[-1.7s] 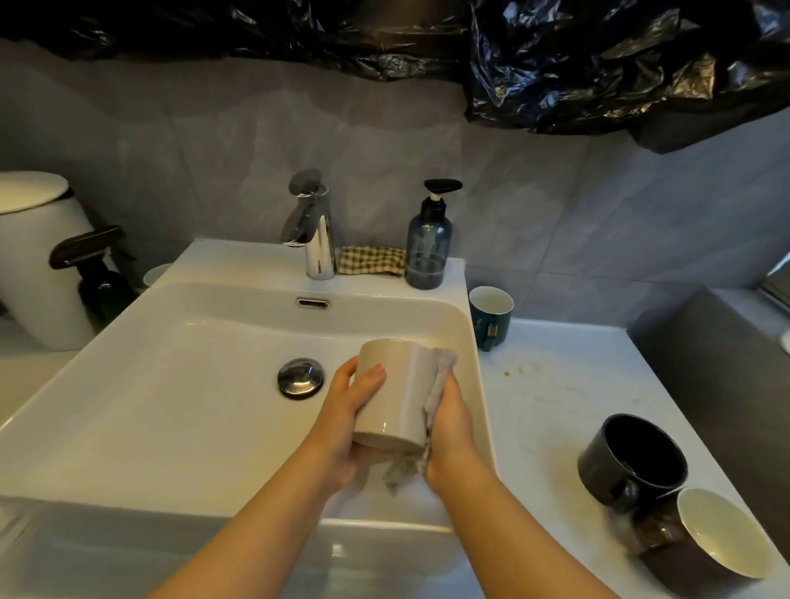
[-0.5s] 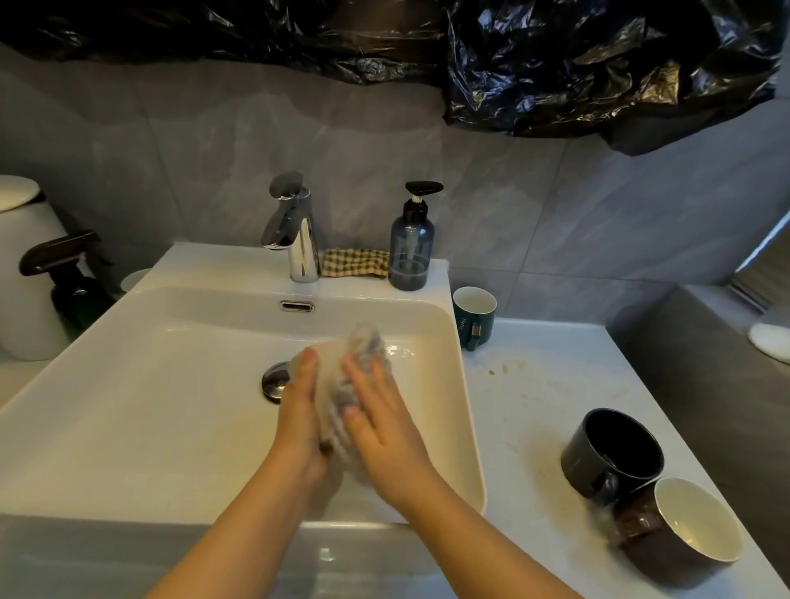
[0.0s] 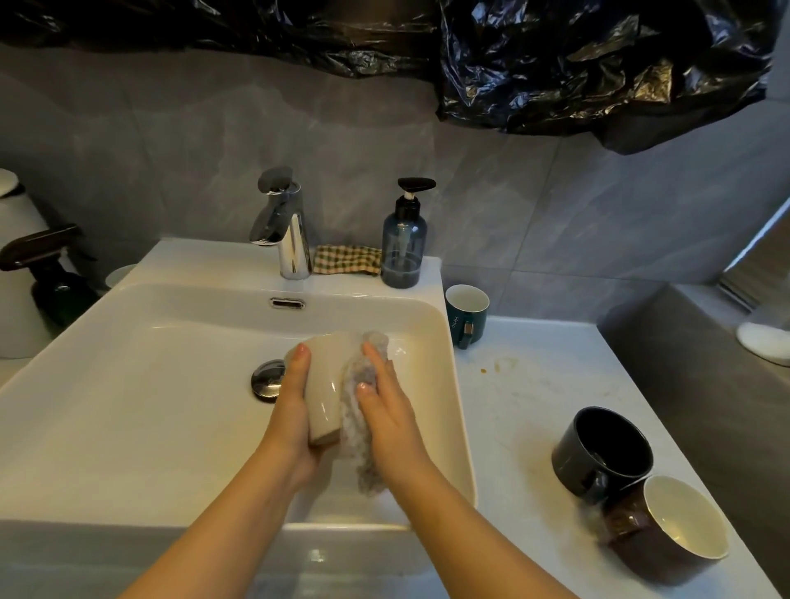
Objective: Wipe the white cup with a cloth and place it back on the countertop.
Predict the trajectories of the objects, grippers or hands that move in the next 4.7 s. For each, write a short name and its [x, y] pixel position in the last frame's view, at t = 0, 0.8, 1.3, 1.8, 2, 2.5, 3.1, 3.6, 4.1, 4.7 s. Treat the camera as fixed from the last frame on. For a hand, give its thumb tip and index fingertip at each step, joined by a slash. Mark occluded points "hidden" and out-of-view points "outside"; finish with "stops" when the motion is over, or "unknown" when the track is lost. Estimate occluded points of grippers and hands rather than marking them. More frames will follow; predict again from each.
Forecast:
white cup: [331, 387] [373, 418] [344, 411] [364, 418] [340, 406] [343, 408] [343, 411] [343, 441] [345, 410] [354, 403]
gray dotted cloth: [359, 414] [420, 418] [388, 425] [399, 445] [385, 424] [388, 426] [390, 434] [389, 428] [393, 419] [390, 455]
left hand: [315, 347]/[356, 362] [358, 360]/[355, 349] [359, 381]/[325, 355] [390, 425]/[347, 360] [354, 381]/[322, 356] [361, 380]/[319, 353] [350, 384]/[322, 357] [368, 419]/[370, 375] [330, 388]/[343, 370] [333, 387]/[347, 359]
right hand: [356, 368]/[359, 336] [428, 359]/[404, 370] [395, 369]/[386, 365] [385, 377]/[370, 394] [384, 374]/[381, 351] [386, 371]/[391, 351] [388, 368]/[380, 370] [409, 356]/[385, 364] [387, 348]/[351, 370] [389, 356]/[357, 372]

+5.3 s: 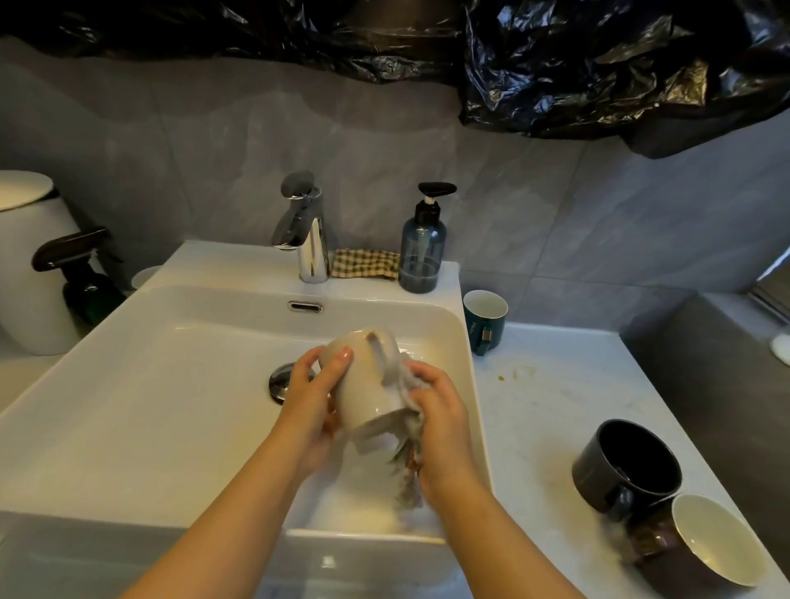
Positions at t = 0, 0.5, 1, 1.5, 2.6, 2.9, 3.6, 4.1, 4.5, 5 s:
white cup: [367, 384] [372, 407] [376, 389] [360, 408] [375, 409] [389, 388] [390, 387] [396, 384] [396, 386] [403, 401]
gray dotted cloth: [407, 445] [424, 458] [430, 428] hidden [408, 480] [417, 482] [402, 458] [411, 448] [417, 467] [426, 460]
left hand: [360, 350]/[345, 345] [372, 361]/[402, 386] [366, 388]/[361, 363] [349, 373]/[361, 394] [355, 388]/[362, 362] [361, 323]/[388, 345] [384, 329]/[383, 329] [377, 325]/[382, 322] [370, 331]/[384, 340] [382, 343]/[388, 345]
right hand: [403, 374]/[394, 363] [399, 336]/[401, 371] [434, 326]/[429, 349] [342, 478]/[332, 432] [364, 408]/[357, 379] [368, 427]/[354, 415] [373, 363]/[368, 362] [386, 357]/[380, 352] [374, 388]/[375, 366] [418, 372]/[384, 364]

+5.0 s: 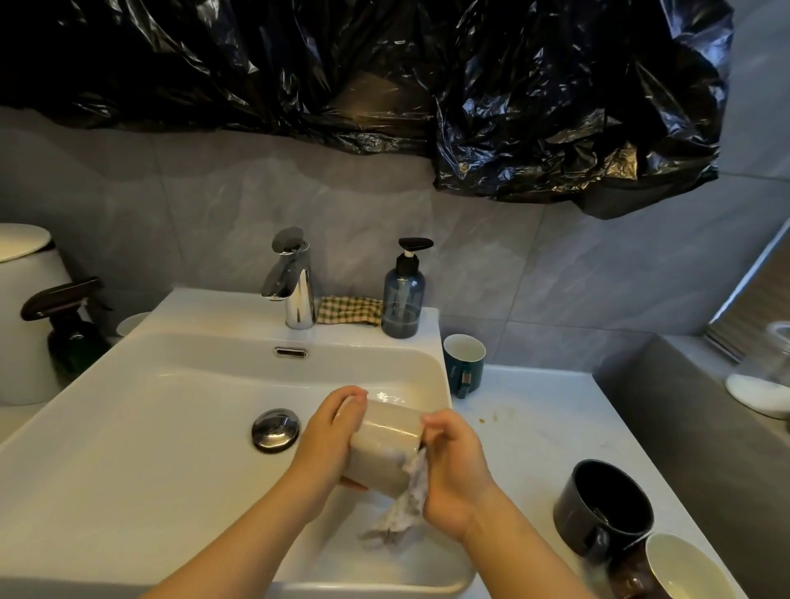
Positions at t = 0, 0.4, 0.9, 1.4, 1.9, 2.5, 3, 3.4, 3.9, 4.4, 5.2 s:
white cup: [385, 445] [382, 444] [384, 436] [383, 439] [385, 433] [383, 429] [375, 436] [365, 463] [361, 447] [363, 438] [372, 428]
gray dotted cloth: [406, 503] [407, 527] [414, 517] [410, 498] [418, 472] [402, 465] [402, 421] [388, 408] [405, 454] [409, 464] [409, 464]
left hand: [365, 388]/[370, 389] [375, 391]/[386, 414] [366, 382]/[382, 406] [364, 379]/[374, 393] [381, 400]/[370, 388] [363, 383]/[368, 397] [364, 398]/[390, 428] [385, 394]/[394, 439] [354, 376]/[337, 401] [347, 378]/[332, 409] [362, 392]/[354, 422]
right hand: [398, 416]/[367, 408] [366, 436]/[372, 421] [372, 417]/[373, 413] [401, 389]/[388, 402] [422, 385]/[412, 386] [430, 389]/[413, 427] [400, 400]/[399, 426] [390, 387]/[395, 428] [389, 438]/[394, 390] [389, 427]/[380, 423] [399, 389]/[398, 363]

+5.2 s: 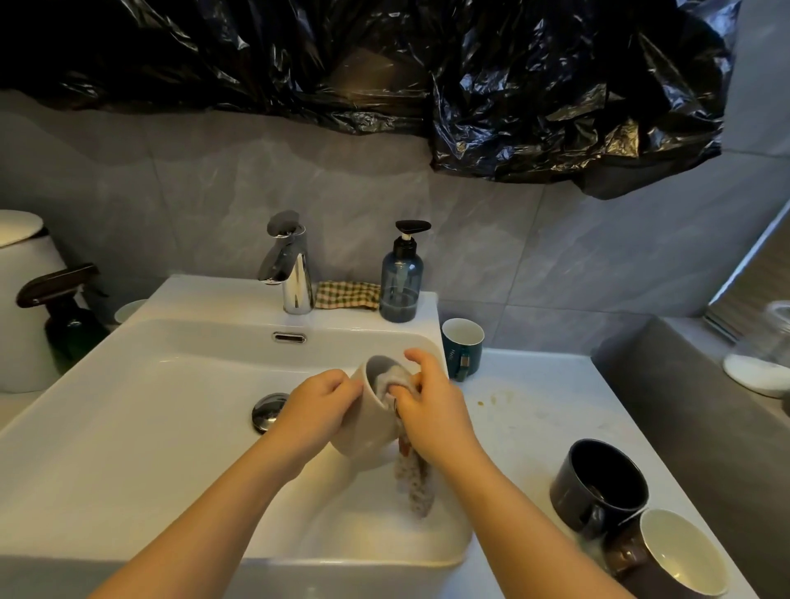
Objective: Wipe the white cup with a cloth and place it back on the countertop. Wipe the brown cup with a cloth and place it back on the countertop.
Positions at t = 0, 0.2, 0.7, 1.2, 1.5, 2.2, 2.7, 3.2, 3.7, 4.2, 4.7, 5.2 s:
white cup: [370, 410] [362, 413] [366, 409] [371, 422] [382, 407] [367, 413] [436, 356] [540, 372] [537, 406] [540, 426] stops
brown cup: [669, 557] [669, 557] [669, 557] [669, 557] [669, 557] [669, 557] [669, 557] [669, 557] [669, 557] [669, 557] [678, 570] [709, 594]
gray dotted cloth: [407, 445] [403, 450] [408, 417] [409, 457] [410, 481] [396, 433] [491, 394] [653, 407] [647, 428] [680, 447] [761, 565] outside
left hand: [359, 375]/[352, 404] [355, 373]/[345, 399] [352, 375]/[340, 406] [363, 398]/[350, 422] [366, 390]/[353, 419] [352, 393]/[331, 419] [399, 331]/[397, 354] [525, 352]/[533, 360] [516, 402]/[526, 416] [515, 437]/[526, 453] [642, 551]/[641, 552] [669, 542]/[672, 570]
right hand: [397, 371]/[396, 346] [371, 363]/[353, 381] [413, 338]/[432, 350] [351, 506]/[344, 397] [343, 452]/[342, 430] [389, 447]/[385, 424] [487, 345]/[484, 338] [646, 363]/[637, 361] [643, 395]/[637, 390] [675, 415]/[673, 414] [748, 523]/[746, 524] [778, 550]/[779, 549]

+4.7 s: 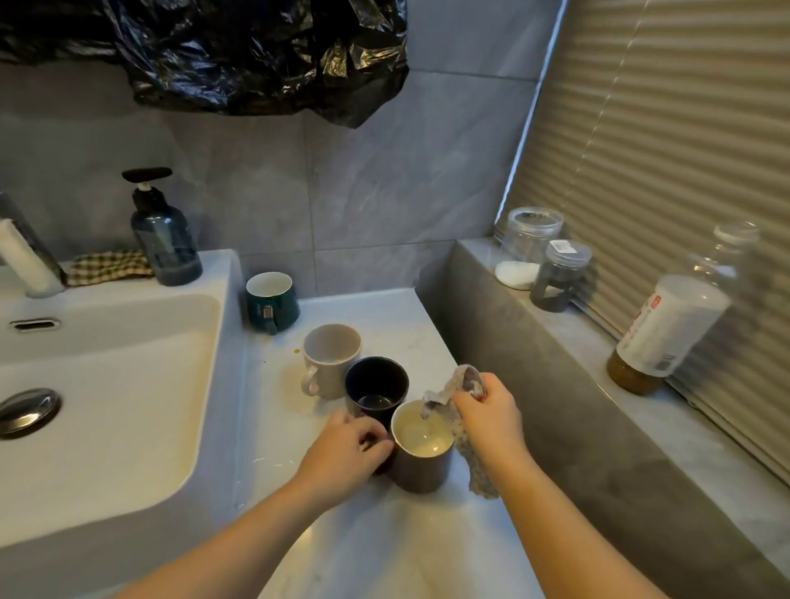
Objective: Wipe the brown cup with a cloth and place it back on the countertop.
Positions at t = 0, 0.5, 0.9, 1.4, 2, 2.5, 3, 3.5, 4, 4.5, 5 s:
brown cup: [421, 445] [424, 456] [312, 362] outside outside outside outside outside [1, 369] [3, 378] outside
gray dotted cloth: [463, 420] [466, 441] [373, 367] [95, 408] [99, 408] outside [7, 413] [31, 341] [58, 414] [62, 422] [53, 426]
left hand: [392, 438]/[393, 439] [400, 423]/[392, 445] [280, 317]/[263, 353] outside outside outside outside outside outside outside outside
right hand: [458, 391]/[454, 391] [468, 405]/[463, 403] [383, 316]/[374, 314] [102, 348]/[101, 345] [117, 362]/[98, 357] [2, 386]/outside [1, 333]/[24, 332] outside [73, 327]/[66, 319] [59, 349]/[80, 332] [53, 352]/[76, 332]

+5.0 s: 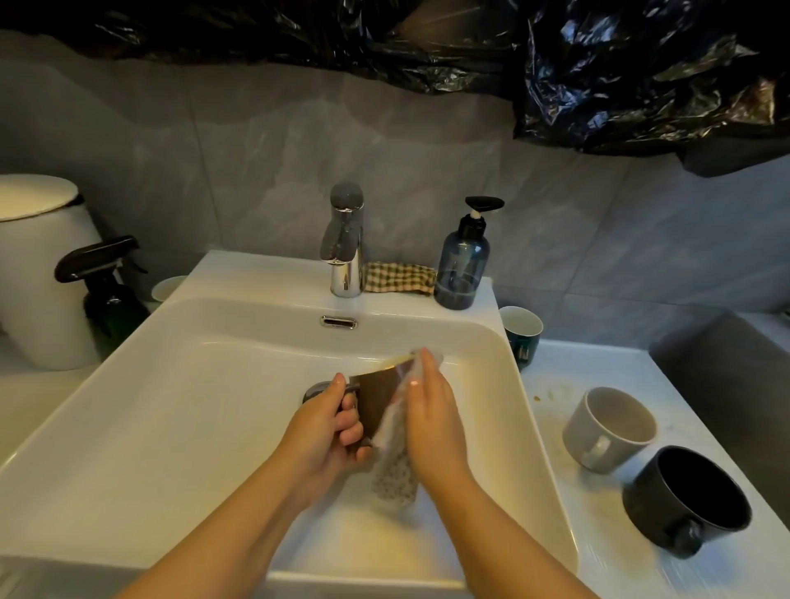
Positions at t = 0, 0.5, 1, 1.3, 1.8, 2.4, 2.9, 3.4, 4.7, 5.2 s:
brown cup: [381, 399] [375, 391] [376, 413] [393, 420] [381, 381] [379, 388] [379, 395] [377, 405] [383, 439] [385, 426]
gray dotted cloth: [396, 442] [398, 420] [430, 446] [435, 462] [396, 426] [399, 425] [404, 429] [403, 417] [439, 463] [432, 464]
left hand: [345, 372]/[351, 407] [342, 348]/[342, 378] [334, 361]/[326, 396] [344, 361]/[342, 399] [399, 371]/[388, 364] [389, 373]/[397, 367] [386, 386]/[395, 395] [388, 387]/[389, 369] [367, 408]/[392, 376] [399, 400]/[396, 387]
right hand: [409, 370]/[408, 349] [404, 367]/[412, 334] [412, 363]/[400, 355] [422, 368]/[398, 376] [411, 359]/[410, 336] [421, 358]/[403, 346] [411, 363]/[400, 351] [426, 352]/[410, 339] [396, 392]/[388, 393] [442, 364]/[422, 385]

